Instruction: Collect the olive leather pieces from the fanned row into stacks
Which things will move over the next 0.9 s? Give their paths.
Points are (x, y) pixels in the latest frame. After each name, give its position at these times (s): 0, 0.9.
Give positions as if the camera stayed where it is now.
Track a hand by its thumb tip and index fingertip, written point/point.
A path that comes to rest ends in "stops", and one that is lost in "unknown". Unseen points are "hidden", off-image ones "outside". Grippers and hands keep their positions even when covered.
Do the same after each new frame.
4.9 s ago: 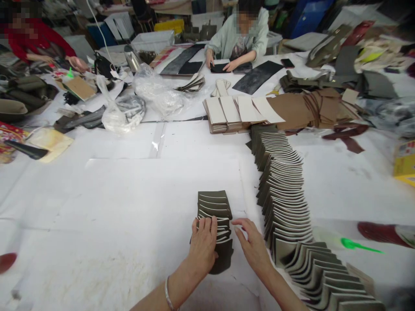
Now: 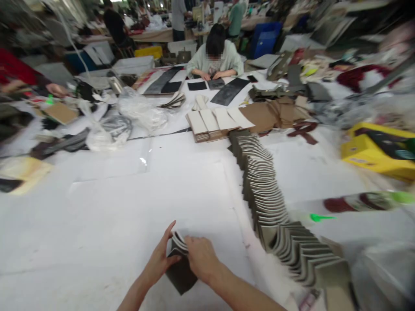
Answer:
stack of olive leather pieces: (181, 263) outside
left hand: (176, 256)/(175, 226) outside/(165, 279)
right hand: (186, 256)/(184, 247) outside/(179, 305)

